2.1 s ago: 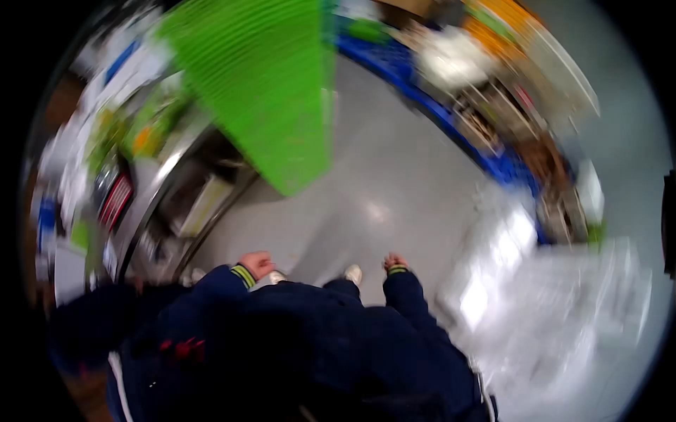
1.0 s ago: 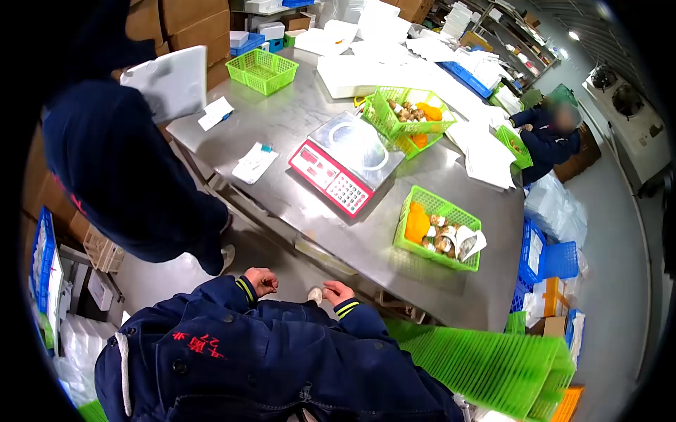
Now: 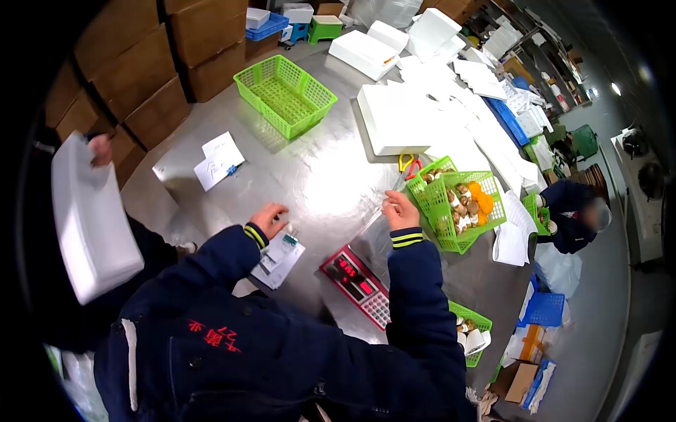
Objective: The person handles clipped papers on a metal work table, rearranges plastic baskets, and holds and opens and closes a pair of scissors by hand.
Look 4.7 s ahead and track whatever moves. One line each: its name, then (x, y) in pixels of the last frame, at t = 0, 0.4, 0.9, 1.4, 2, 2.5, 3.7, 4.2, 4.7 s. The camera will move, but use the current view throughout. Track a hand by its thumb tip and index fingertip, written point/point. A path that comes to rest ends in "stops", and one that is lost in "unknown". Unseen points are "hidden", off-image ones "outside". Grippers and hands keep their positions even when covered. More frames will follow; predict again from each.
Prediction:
empty green plastic basket: (285, 96) (286, 86) (312, 98) stops
papers with teal binder clip: (279, 260) (279, 260) (279, 260) (279, 260) (279, 260) (279, 260) (279, 260) (285, 211) (198, 128)
papers with blue binder clip: (219, 160) (219, 160) (219, 160) (219, 160) (219, 160) (219, 160) (202, 127) (214, 101) (212, 85)
left hand: (285, 223)/(285, 211) (280, 129)/(281, 108) (318, 233)/(329, 208) (225, 258)/(230, 235) (139, 144)/(143, 140) (133, 99)/(136, 97) (185, 101)/(200, 96) (205, 92)/(221, 85) (183, 90)/(185, 93)
right hand: (385, 205)/(387, 195) (353, 168)/(365, 154) (369, 205)/(383, 190) (263, 240)/(262, 233) (204, 171)/(217, 168) (241, 134)/(247, 139) (241, 143)/(261, 141) (248, 187)/(253, 186) (173, 125)/(176, 125)

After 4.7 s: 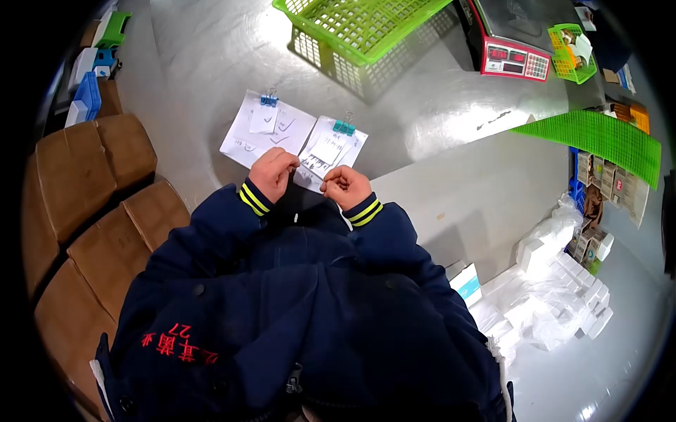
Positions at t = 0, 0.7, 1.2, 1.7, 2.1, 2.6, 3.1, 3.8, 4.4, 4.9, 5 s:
left hand: (283, 167)/(295, 162) (275, 209)/(281, 211) (266, 207)/(278, 205) (277, 202)/(289, 202) (283, 202)/(292, 202) (281, 201)/(289, 199) (272, 207)/(280, 203) (265, 214)/(274, 207) (254, 213)/(262, 207) (248, 211)/(258, 209) (249, 212)/(257, 211)
right hand: (327, 183)/(326, 179) (283, 216)/(288, 212) (281, 209)/(282, 206) (290, 205)/(288, 204) (297, 204)/(295, 203) (290, 204)/(293, 199) (280, 209)/(283, 203) (274, 213)/(277, 208) (263, 213)/(268, 207) (265, 208)/(262, 210) (264, 210)/(263, 212)

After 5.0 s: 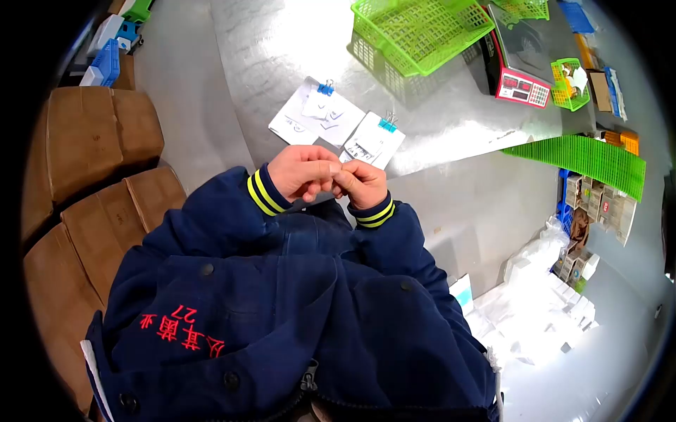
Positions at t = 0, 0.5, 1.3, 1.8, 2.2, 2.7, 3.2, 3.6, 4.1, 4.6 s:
left hand: (334, 167)/(337, 170) (272, 159)/(280, 157) (337, 146)/(336, 143) (388, 166)/(385, 162) (371, 192)/(371, 185) (397, 223)/(398, 217) (404, 294)/(406, 292) (410, 337)/(415, 337) (417, 362)/(420, 361) (423, 368)/(424, 368)
right hand: (338, 172)/(333, 176) (289, 159)/(284, 166) (346, 147)/(338, 149) (390, 165)/(380, 167) (375, 187)/(366, 188) (397, 211)/(389, 213) (405, 284)/(397, 280) (411, 328)/(405, 324) (414, 353)/(410, 350) (421, 362)/(419, 359)

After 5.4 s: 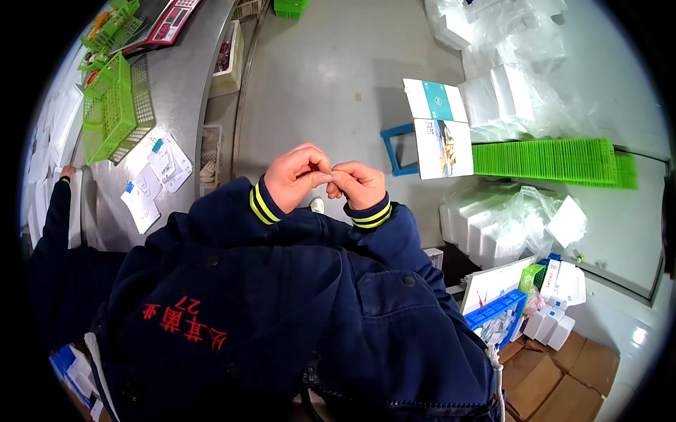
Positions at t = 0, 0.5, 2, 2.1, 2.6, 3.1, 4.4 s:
left hand: (326, 178)/(326, 174) (317, 173)/(313, 169) (319, 161)/(320, 161) (316, 157)/(320, 158) (315, 157)/(319, 164) (320, 182)/(324, 187) (166, 316)/(169, 318)
right hand: (334, 173)/(329, 175) (327, 169)/(319, 173) (343, 166)/(330, 172) (346, 165)/(331, 170) (338, 177)/(333, 178) (336, 191)/(330, 181) (172, 308)/(177, 303)

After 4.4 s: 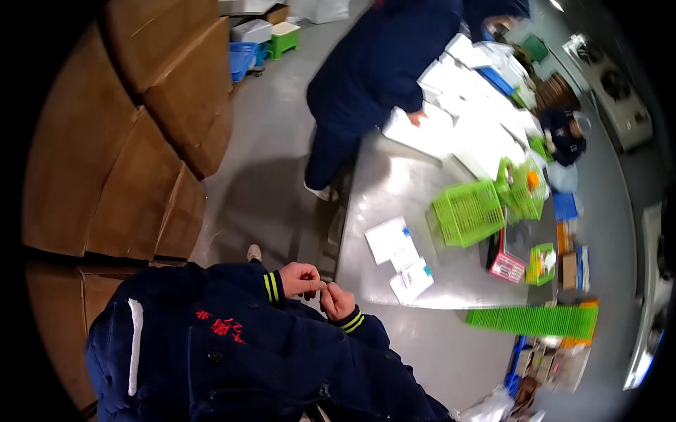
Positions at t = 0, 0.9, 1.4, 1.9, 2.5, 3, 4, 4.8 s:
left hand: (320, 286)/(313, 284) (269, 39)/(266, 41) outside outside outside outside (355, 0)/outside (388, 34)/(390, 35)
right hand: (321, 290)/(323, 295) (274, 29)/(271, 30) (306, 2)/(303, 3) (352, 4)/(348, 4) outside outside (343, 5)/(342, 6) (422, 38)/(423, 42)

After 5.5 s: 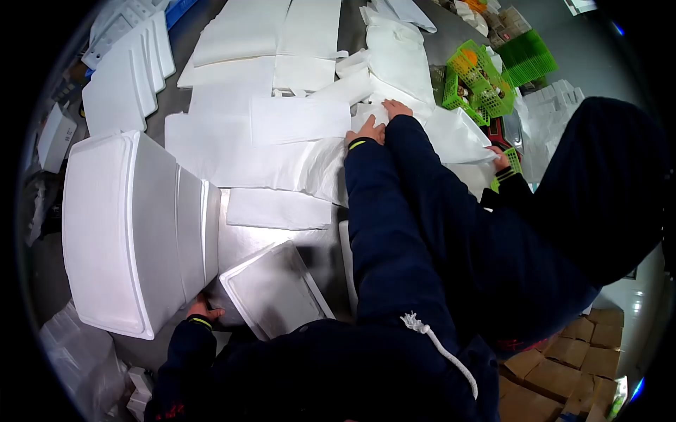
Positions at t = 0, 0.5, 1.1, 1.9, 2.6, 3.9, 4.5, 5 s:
empty green plastic basket: (509, 169) (509, 169) (509, 169) (509, 169) (509, 169) (545, 216) (522, 182) (522, 182)
left hand: (222, 314)/(200, 295) (221, 315)/(202, 294) (220, 315)/(201, 295) (223, 314)/(212, 303) (443, 387)/(444, 387) (548, 237)/(547, 232) (475, 127)/(474, 124) (463, 132)/(462, 126)
right hand: (350, 135)/(374, 118) (398, 105)/(396, 103) (346, 120)/(346, 122) (356, 341)/(353, 341) (460, 395)/(458, 394) (541, 274)/(539, 275) (527, 241)/(525, 245) (525, 232)/(524, 234)

